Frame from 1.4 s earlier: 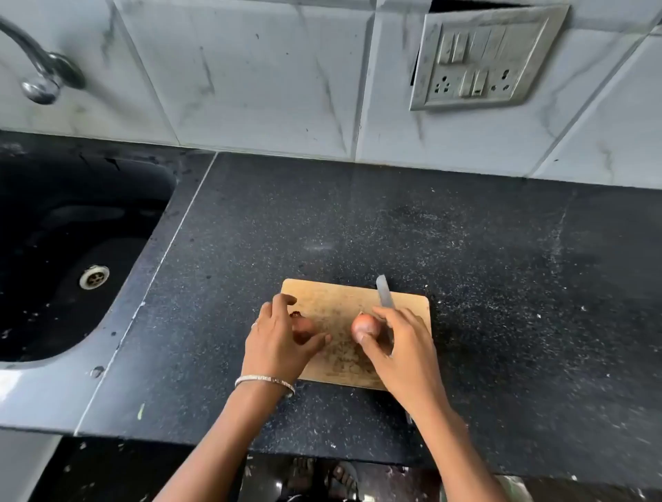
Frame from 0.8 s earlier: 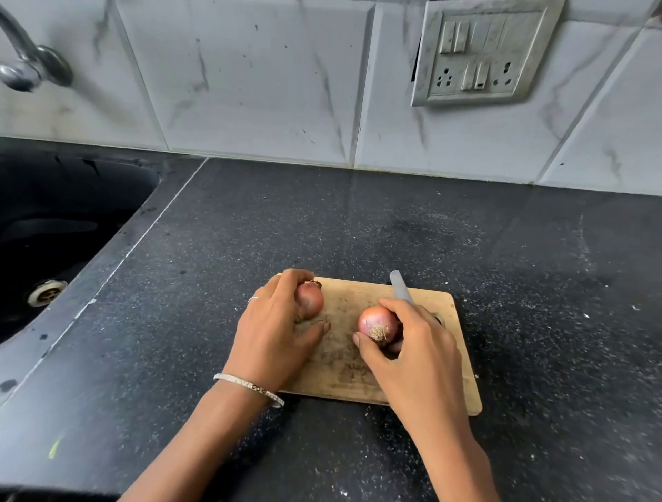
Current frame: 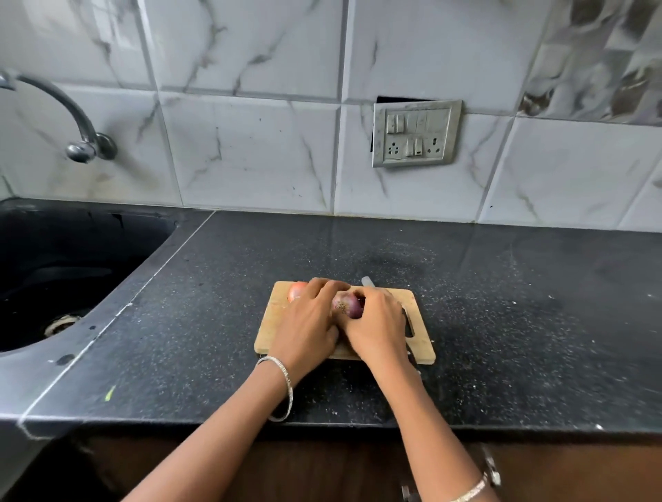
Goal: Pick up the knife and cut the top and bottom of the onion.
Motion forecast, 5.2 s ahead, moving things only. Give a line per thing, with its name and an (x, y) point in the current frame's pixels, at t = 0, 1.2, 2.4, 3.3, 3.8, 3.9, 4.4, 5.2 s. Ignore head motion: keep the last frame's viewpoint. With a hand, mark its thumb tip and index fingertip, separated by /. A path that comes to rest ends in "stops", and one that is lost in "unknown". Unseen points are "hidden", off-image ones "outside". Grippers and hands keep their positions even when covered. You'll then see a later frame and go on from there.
black-handled knife: (368, 283) (377, 311) (359, 301) (359, 303) (360, 314) (363, 315) (374, 272) (365, 262)
left hand: (328, 324)/(345, 290) (358, 321)/(350, 298) (356, 324)/(355, 301) (356, 326)/(355, 304) (358, 327)/(354, 303) (358, 327)/(353, 302) (353, 325)/(346, 291) (357, 329)/(346, 301)
right hand: (336, 306)/(344, 297) (384, 333)/(386, 319) (370, 323)/(370, 320) (371, 328)/(373, 318) (371, 335)/(370, 323) (374, 332)/(373, 323) (361, 292)/(366, 309) (370, 298)/(379, 304)

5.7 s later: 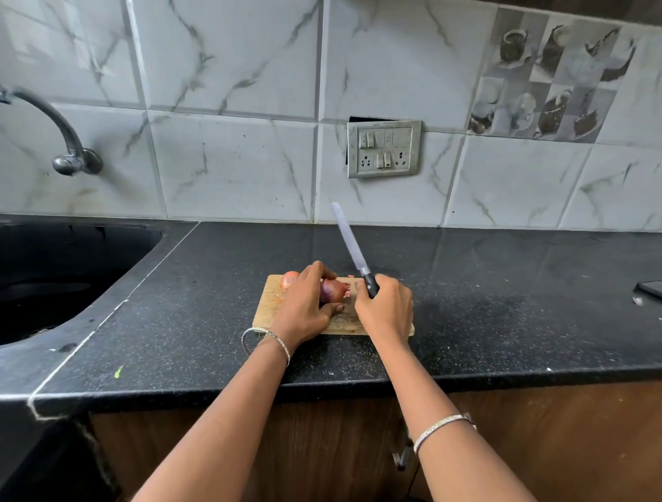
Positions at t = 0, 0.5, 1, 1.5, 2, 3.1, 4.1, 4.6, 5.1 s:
black-handled knife: (357, 255) (361, 251) (347, 256) (353, 253) (355, 251) (356, 250) (371, 251) (341, 257) (364, 257)
left hand: (342, 306)/(330, 281) (338, 295)/(331, 270) (336, 296)/(336, 271) (335, 297)/(339, 271) (345, 299)/(339, 275) (342, 302)/(338, 277) (341, 280)/(331, 255) (329, 265)/(336, 281) (341, 302)/(339, 277)
right hand: (362, 280)/(368, 298) (358, 276)/(372, 293) (350, 283)/(355, 293) (351, 279)/(359, 293) (349, 276)/(354, 288) (350, 275)/(349, 286) (364, 287)/(358, 279) (332, 286)/(342, 276) (354, 278)/(354, 277)

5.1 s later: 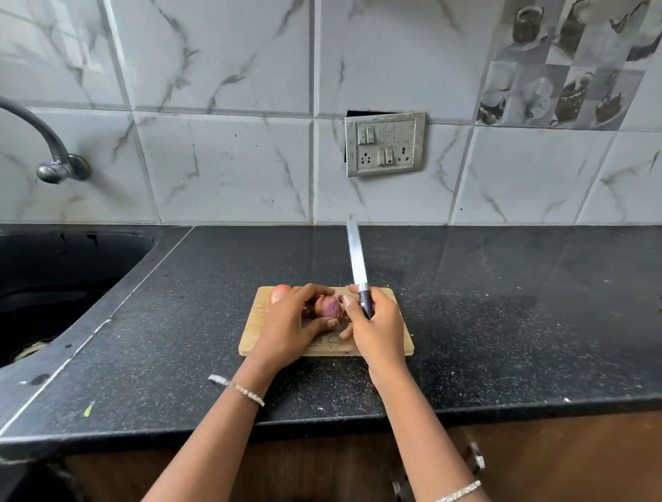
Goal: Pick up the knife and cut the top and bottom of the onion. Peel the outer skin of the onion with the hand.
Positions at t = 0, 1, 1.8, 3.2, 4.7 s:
black-handled knife: (359, 271) (352, 307) (343, 304) (336, 305) hidden
right hand: (348, 295)/(348, 294) (360, 320)/(353, 293) (357, 327)/(351, 298) (353, 327)/(348, 299) (353, 276)/(356, 276)

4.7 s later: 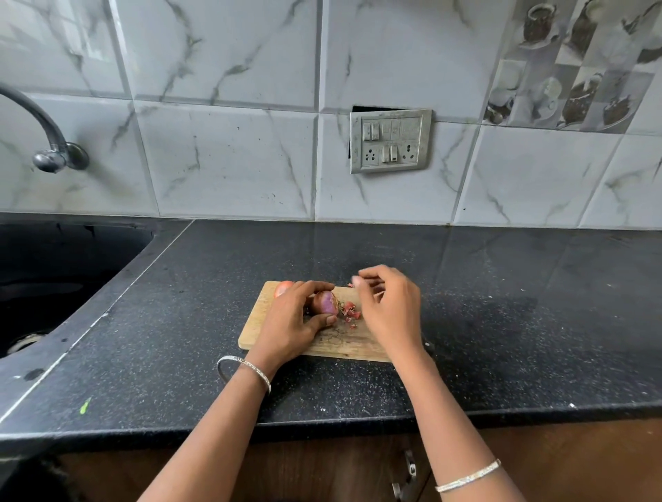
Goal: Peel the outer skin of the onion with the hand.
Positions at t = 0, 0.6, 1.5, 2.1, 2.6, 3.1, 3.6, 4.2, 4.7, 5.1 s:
right hand: (358, 275)/(360, 275) (341, 303)/(340, 305) (334, 294)/(338, 288) (333, 305)/(340, 300) (347, 297)/(345, 293) (337, 299)/(343, 298) (340, 294)/(343, 301) (338, 300)/(340, 293) (338, 302)/(345, 304) (346, 295)/(348, 299)

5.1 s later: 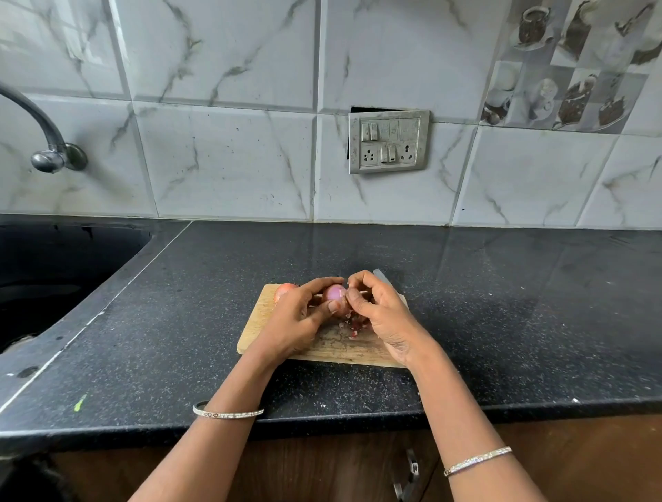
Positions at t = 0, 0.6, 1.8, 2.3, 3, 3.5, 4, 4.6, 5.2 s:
left hand: (339, 301)/(341, 280) (349, 319)/(334, 286) (345, 322)/(332, 288) (344, 321)/(346, 289) (352, 329)/(350, 288) (346, 321)/(350, 285) (340, 323)/(344, 286) (336, 319)/(332, 292) (339, 322)/(330, 296)
right hand: (346, 291)/(348, 294) (337, 303)/(341, 291) (335, 304)/(345, 297) (338, 296)/(346, 293) (343, 295)/(344, 294) (356, 293)/(354, 291) (343, 293)/(344, 294) (358, 290)/(353, 290) (342, 296)/(344, 297)

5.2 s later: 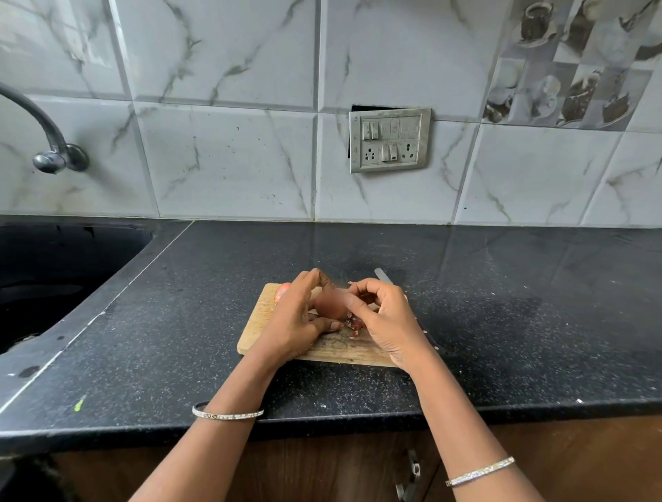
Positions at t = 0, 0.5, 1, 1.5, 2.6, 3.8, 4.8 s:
left hand: (340, 322)/(330, 296) (336, 317)/(329, 289) (343, 314)/(337, 288) (338, 311)/(335, 288) (325, 291)/(336, 292) (313, 278)/(318, 280) (312, 275)/(326, 284)
right hand: (343, 296)/(344, 296) (341, 300)/(339, 293) (348, 294)/(343, 295) (346, 292)/(344, 286) (335, 304)/(341, 305) (353, 290)/(353, 292) (339, 309)/(341, 294)

